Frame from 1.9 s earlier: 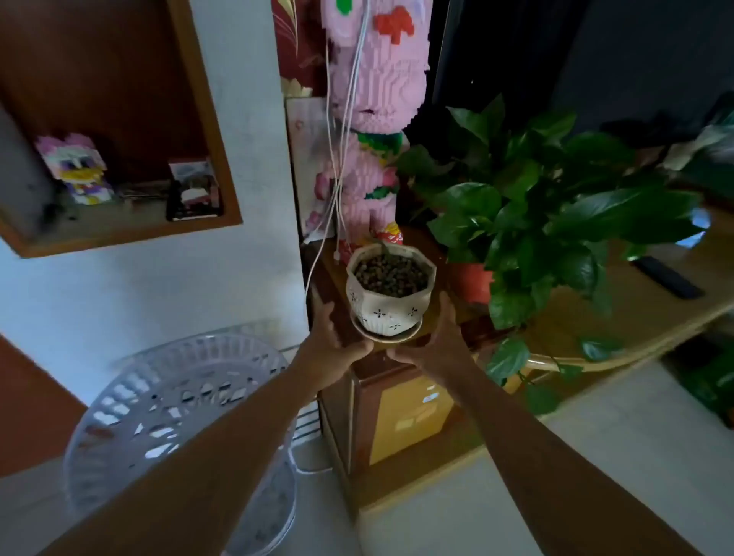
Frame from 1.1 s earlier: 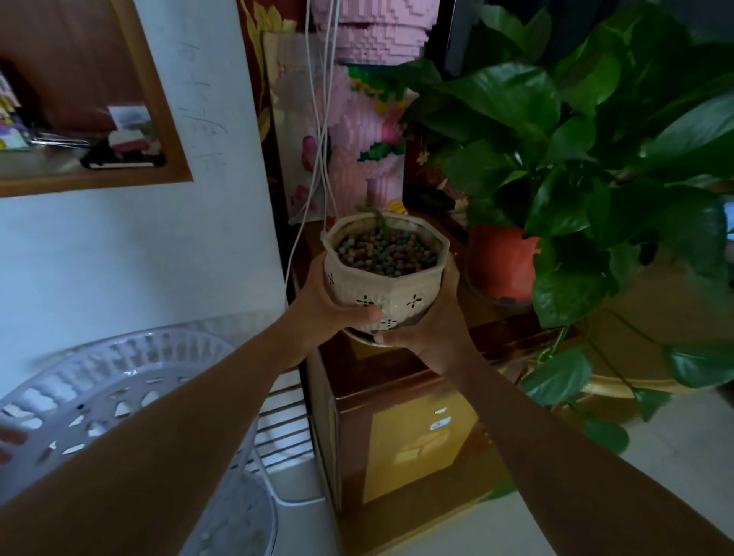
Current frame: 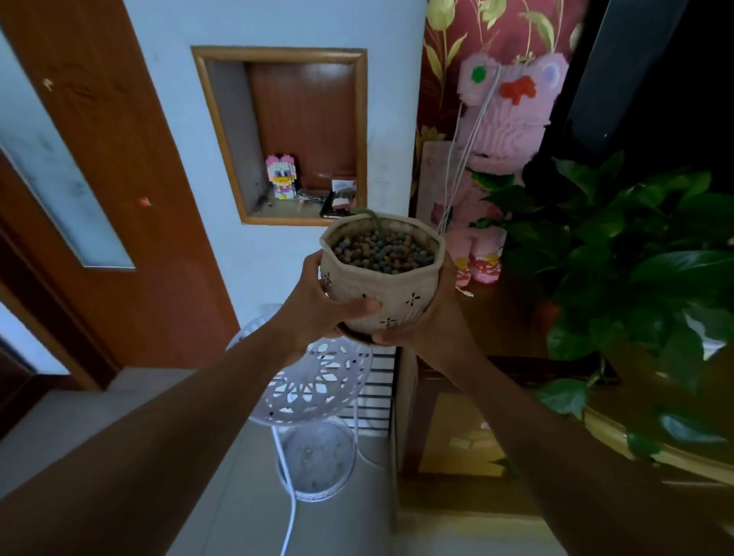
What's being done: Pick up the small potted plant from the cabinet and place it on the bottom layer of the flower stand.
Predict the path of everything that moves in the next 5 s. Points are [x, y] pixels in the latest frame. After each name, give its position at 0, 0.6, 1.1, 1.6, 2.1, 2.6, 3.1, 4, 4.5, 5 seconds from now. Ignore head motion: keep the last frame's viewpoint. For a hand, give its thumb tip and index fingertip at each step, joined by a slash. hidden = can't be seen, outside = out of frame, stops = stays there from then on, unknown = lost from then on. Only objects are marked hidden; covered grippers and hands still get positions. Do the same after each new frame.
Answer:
small white octagonal pot with pebbles and sprout: [382, 273] [365, 422] [389, 480] [376, 490] [362, 475] [340, 462] [323, 447] [318, 445] stops
left hand: [382, 307]/[342, 252] [366, 480]/[319, 390] [396, 533]/[344, 459] [380, 532]/[345, 477] [366, 507]/[335, 463] [343, 486]/[322, 457] [333, 465]/[312, 443] [329, 465]/[305, 438] [308, 453]/[297, 442] [307, 455]/[296, 444]
right hand: [379, 342]/[430, 249] [363, 508]/[406, 377] [396, 548]/[416, 441] [380, 545]/[398, 458] [367, 515]/[378, 451] [345, 493]/[354, 439] [329, 472]/[335, 426] [325, 471]/[332, 424] [330, 438]/[330, 424] [328, 442]/[328, 427]

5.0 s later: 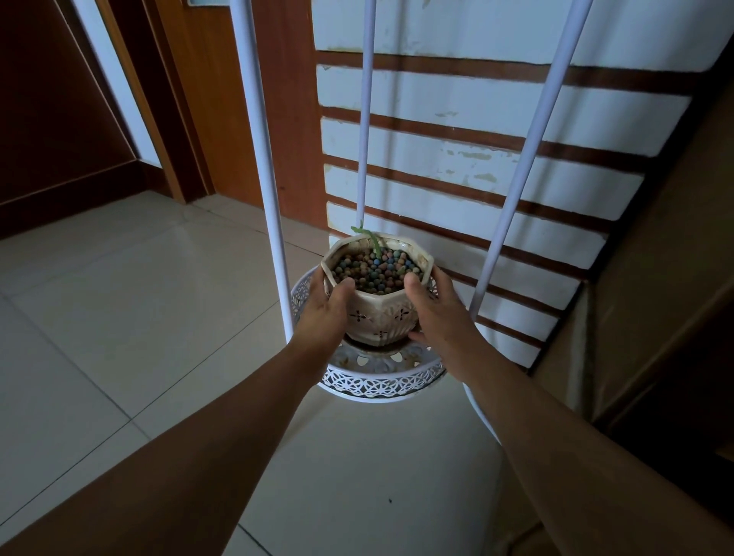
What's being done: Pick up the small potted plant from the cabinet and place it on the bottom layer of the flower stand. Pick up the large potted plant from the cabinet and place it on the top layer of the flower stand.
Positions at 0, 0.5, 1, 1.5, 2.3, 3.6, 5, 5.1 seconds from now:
left hand: [348, 277]/[337, 258] [370, 264]/[343, 251] outside/[375, 145] unknown
right hand: [406, 271]/[417, 257] [424, 262]/[455, 263] [548, 34]/[593, 134] unknown

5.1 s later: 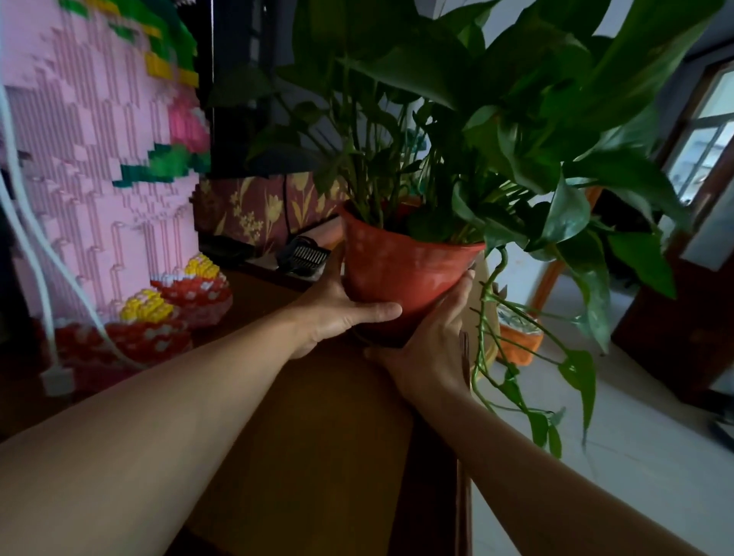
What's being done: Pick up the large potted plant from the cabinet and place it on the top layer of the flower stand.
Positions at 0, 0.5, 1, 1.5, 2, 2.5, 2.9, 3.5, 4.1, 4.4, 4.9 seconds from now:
large leafy plant in red pot: [411, 227] [419, 229] [501, 143] hidden hidden hidden hidden hidden hidden hidden hidden
left hand: [401, 308]/[357, 242] [409, 321]/[361, 240] [505, 319]/[370, 160] unknown
right hand: [367, 349]/[466, 264] [361, 347]/[473, 264] [384, 379]/[600, 197] unknown

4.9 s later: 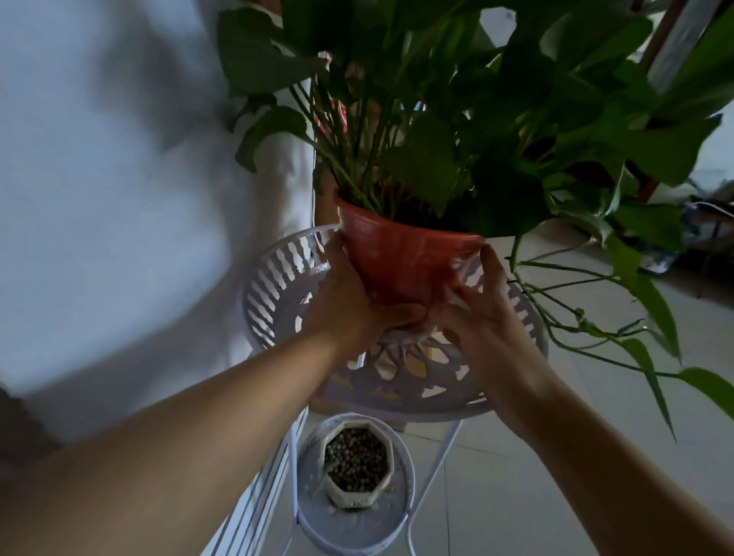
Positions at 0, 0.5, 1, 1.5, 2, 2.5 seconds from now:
large leafy plant in red pot: [411, 227] [413, 244] [414, 246] [410, 242] [416, 243] [409, 244]
left hand: [421, 311]/[348, 228] [404, 314]/[332, 233] [403, 324]/[353, 218] [379, 320]/[347, 218] [372, 322]/[348, 220] [372, 321]/[346, 222]
right hand: [424, 305]/[450, 234] [438, 324]/[446, 252] [440, 350]/[465, 240] [448, 354]/[462, 254] [449, 355]/[471, 238] [426, 359]/[475, 244]

